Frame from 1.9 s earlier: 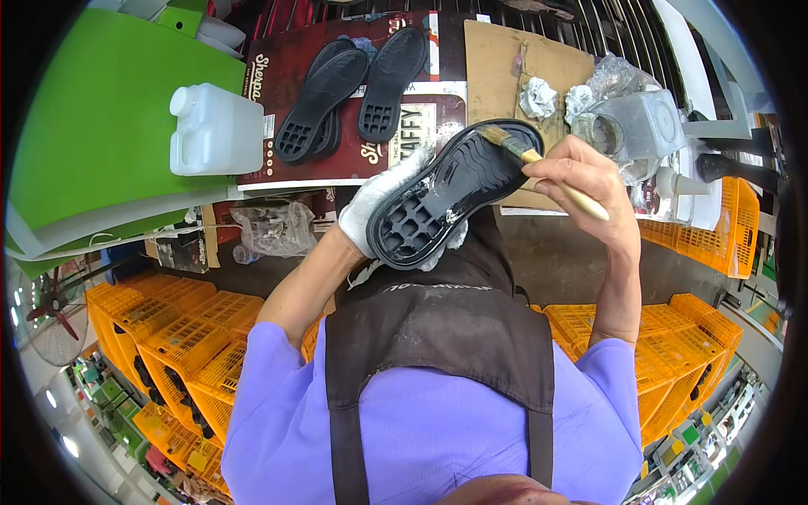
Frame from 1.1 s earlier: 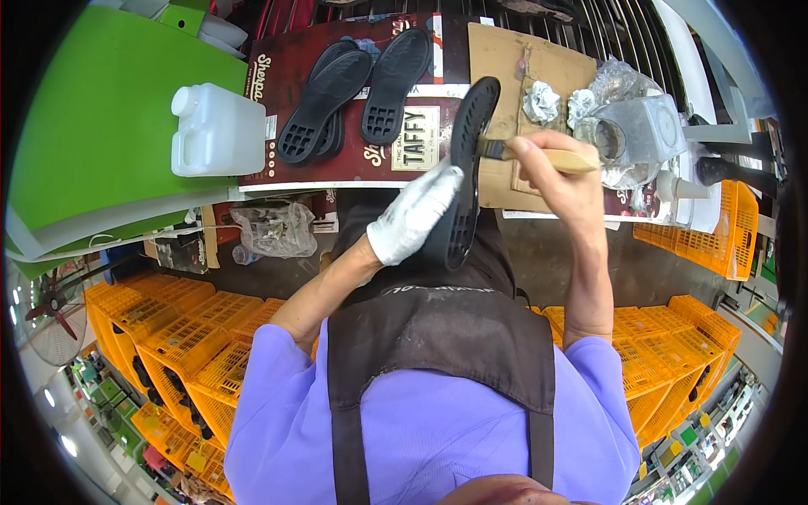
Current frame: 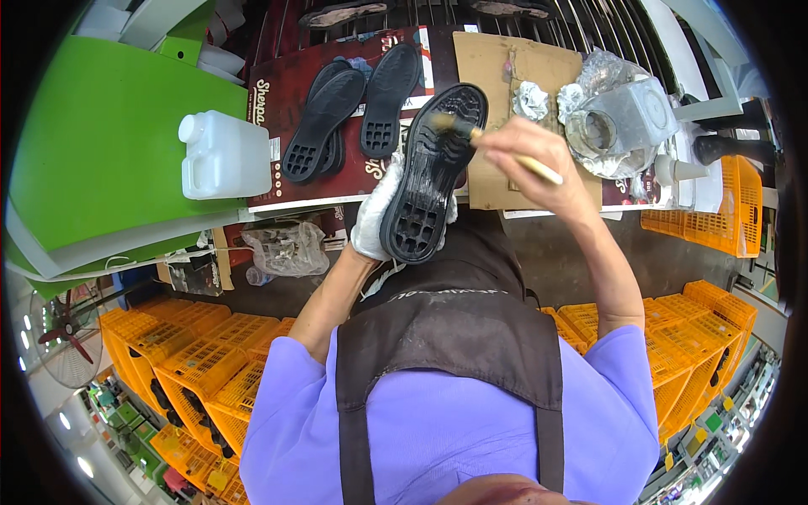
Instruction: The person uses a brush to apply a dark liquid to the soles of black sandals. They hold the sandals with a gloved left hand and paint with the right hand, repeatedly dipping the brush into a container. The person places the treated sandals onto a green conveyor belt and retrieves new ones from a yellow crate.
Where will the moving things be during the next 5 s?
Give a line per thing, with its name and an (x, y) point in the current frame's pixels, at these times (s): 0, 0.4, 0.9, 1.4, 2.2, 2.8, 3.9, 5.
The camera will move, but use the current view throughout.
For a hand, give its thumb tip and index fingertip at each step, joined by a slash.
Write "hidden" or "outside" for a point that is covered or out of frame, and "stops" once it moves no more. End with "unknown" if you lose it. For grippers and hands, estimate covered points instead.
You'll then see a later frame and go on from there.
wooden-handled paintbrush: (495, 145) (491, 170) (459, 249) (464, 152) (476, 157) (617, 154) (609, 172) (634, 160)
black rubber sole: (433, 172) (424, 160) (414, 150) (417, 157) (433, 162) outside hidden hidden
left hand: (392, 157)/(448, 173) (380, 154)/(435, 155) (383, 150)/(424, 147) (379, 153)/(427, 149) (398, 146)/(442, 144) outside (400, 141)/(373, 110) (361, 109)/(397, 103)
right hand: (492, 156)/(483, 141) (484, 164)/(476, 158) (455, 262)/(444, 255) (465, 171)/(446, 150) (468, 171)/(464, 157) (631, 164)/(618, 148) (609, 166)/(601, 156) (634, 143)/(627, 156)

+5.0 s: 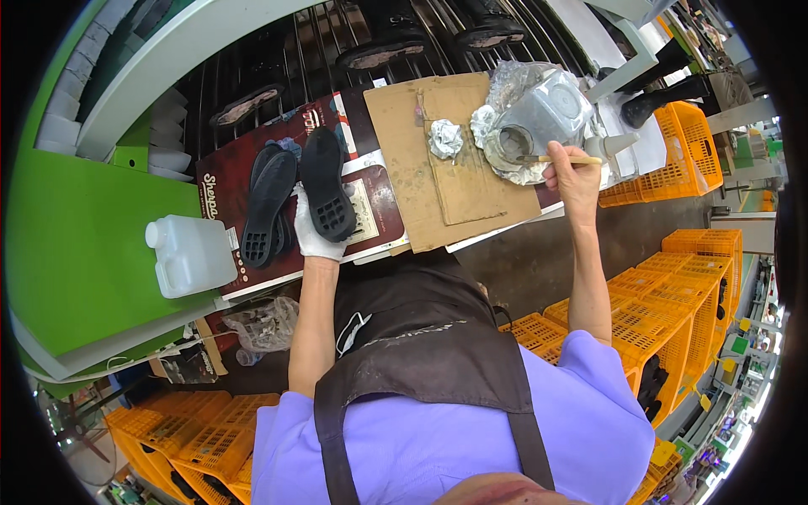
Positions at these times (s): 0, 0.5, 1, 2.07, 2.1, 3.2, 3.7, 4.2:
wooden-handled paintbrush: (555, 159) (545, 171) (561, 158) (456, 195) (455, 196) (410, 239) (392, 253) (388, 260)
black rubber sole: (324, 183) (333, 188) (345, 172) (375, 198) (375, 200) (381, 205) (397, 202) (408, 207)
left hand: (297, 188)/(327, 175) (359, 203)/(348, 161) (405, 188)/(392, 161) (427, 213)/(421, 181) (426, 212)/(422, 181) (413, 224)/(391, 173) (420, 238)/(414, 207) (434, 249)/(435, 231)
right hand: (550, 144)/(548, 158) (544, 178)/(538, 168) (568, 151)/(557, 145) (440, 241)/(451, 185) (439, 243)/(449, 186) (396, 283)/(401, 223) (383, 301)/(382, 240) (379, 305)/(375, 246)

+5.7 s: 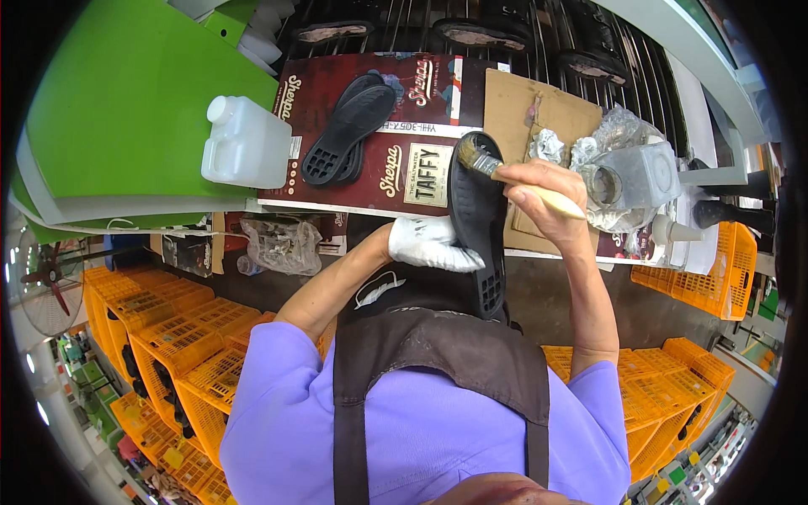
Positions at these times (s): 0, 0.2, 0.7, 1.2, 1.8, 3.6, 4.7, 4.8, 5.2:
wooden-handled paintbrush: (518, 181) (525, 173) (515, 189) (501, 212) (479, 230) (491, 263) (559, 250) (544, 256) (553, 226)
black rubber sole: (477, 221) (475, 217) (462, 209) (457, 201) (443, 178) (468, 255) (468, 226) (471, 228) (469, 236)
left hand: (467, 268)/(481, 258) (459, 235)/(471, 235) (433, 202)/(474, 220) (420, 187)/(467, 204) (411, 164)/(457, 163) (467, 267)/(482, 252) (441, 180)/(486, 225) (439, 179)/(487, 221) (435, 189)/(481, 214)
right hand: (505, 192)/(503, 172) (513, 179)/(510, 162) (505, 196)/(503, 179) (488, 225)/(485, 203) (466, 247)/(464, 222) (505, 284)/(485, 274) (561, 272)/(554, 255) (543, 283)/(535, 268) (548, 241)/(541, 225)

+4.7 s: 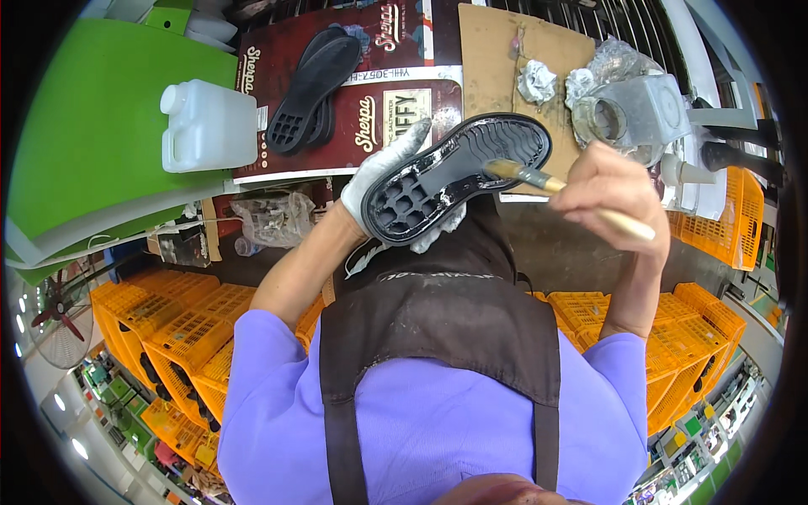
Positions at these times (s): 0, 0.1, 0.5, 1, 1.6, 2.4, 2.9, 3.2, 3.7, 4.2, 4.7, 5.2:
wooden-handled paintbrush: (564, 193) (547, 202) (555, 165) (554, 137) (531, 169) (521, 123) (525, 122) (511, 133) (481, 157) (452, 189) (487, 126) (475, 178)
black rubber sole: (454, 173) (458, 176) (455, 184) (461, 177) (448, 144) (435, 157) (440, 159) (434, 144) (431, 131) (420, 118) (431, 128) (425, 120)
left hand: (418, 125)/(476, 170) (415, 124)/(476, 165) (411, 136)/(468, 158) (435, 164)/(460, 171) (435, 168)/(445, 142) (401, 145)/(451, 154) (413, 149)/(453, 162) (409, 137)/(452, 147) (395, 133)/(438, 132) (364, 120)/(418, 111) (385, 120)/(437, 120) (382, 118)/(426, 112)
right hand: (569, 220)/(560, 200) (549, 234)/(538, 217) (550, 184)/(540, 165) (546, 142)/(546, 124) (518, 147)/(507, 163) (514, 128)/(507, 103) (518, 130)/(516, 109) (507, 138)/(495, 131) (473, 150)/(465, 159) (455, 204)/(441, 186) (481, 138)/(466, 120) (471, 166)/(461, 176)

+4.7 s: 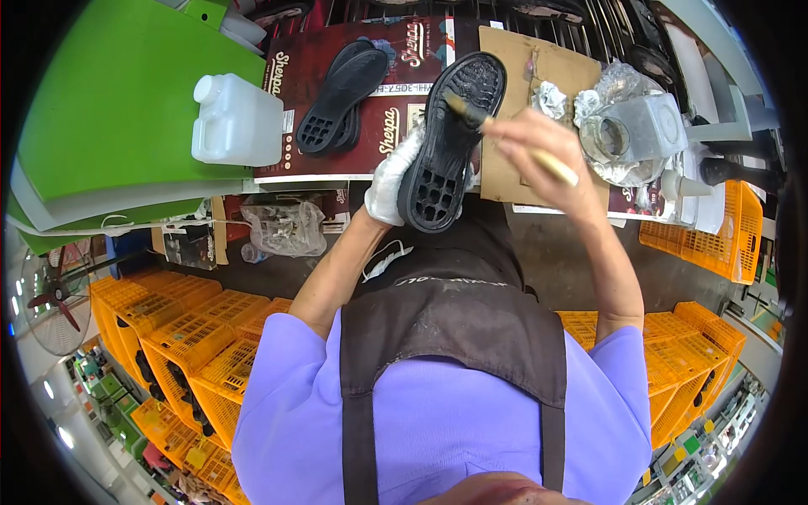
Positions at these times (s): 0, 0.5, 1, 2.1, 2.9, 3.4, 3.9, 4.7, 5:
wooden-handled paintbrush: (509, 136) (497, 183) (555, 146) (617, 179) (593, 166) (591, 171) (586, 176) (591, 176) (648, 183)
black rubber sole: (341, 98) (341, 98) (341, 98) (341, 98) (349, 83) stops
left hand: (414, 129)/(462, 132) (412, 126)/(452, 124) (420, 125)/(468, 126) (410, 33)/(408, 23) (351, 119)/(324, 109) (354, 115)/(324, 106) (354, 109)/(326, 101) (353, 106)/(327, 101) (340, 103)/(307, 84)
right hand: (503, 148)/(491, 131) (494, 171)/(484, 181) (553, 150)/(542, 143) (617, 177)/(606, 164) (593, 166)/(583, 159) (590, 171)/(581, 163) (584, 177)/(577, 166) (590, 177)/(584, 168) (646, 177)/(643, 169)

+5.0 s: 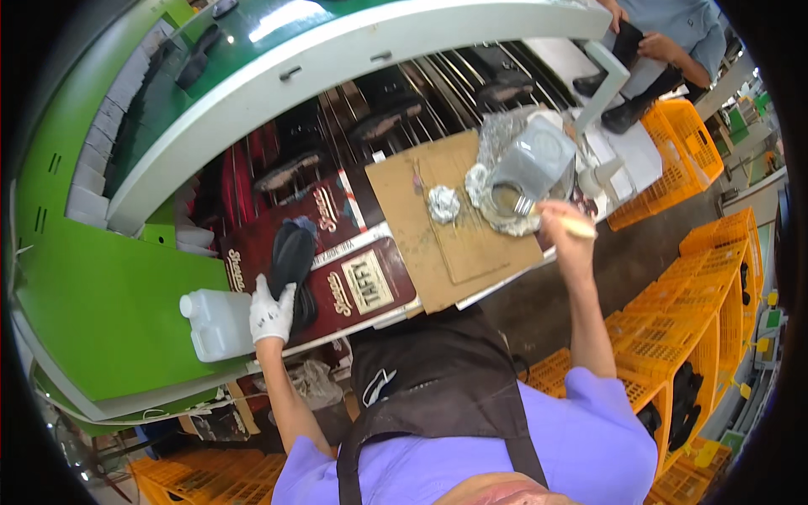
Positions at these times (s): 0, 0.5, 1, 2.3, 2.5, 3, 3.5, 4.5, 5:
wooden-handled paintbrush: (549, 216) (527, 200) (526, 205) (544, 218) (537, 229) (460, 269) (443, 277) (421, 306) (408, 313)
black rubber sole: (289, 268) (276, 275) (303, 278) (349, 260) (360, 261) (373, 277) (379, 281) (386, 287) (395, 283)
left hand: (290, 285)/(261, 276) (264, 281)/(260, 290) (272, 286)/(311, 267) (399, 263)/(387, 233) (415, 260)/(398, 230) (430, 279)/(410, 242) (428, 274)/(418, 252) (414, 284)/(393, 251) (424, 289)/(411, 264)
right hand: (544, 214)/(540, 207) (510, 200)/(513, 198) (514, 200)/(517, 209) (543, 209)/(537, 207) (544, 229)/(535, 217) (457, 309)/(461, 262) (433, 313)/(441, 267) (402, 329)/(414, 293) (395, 336)/(402, 302)

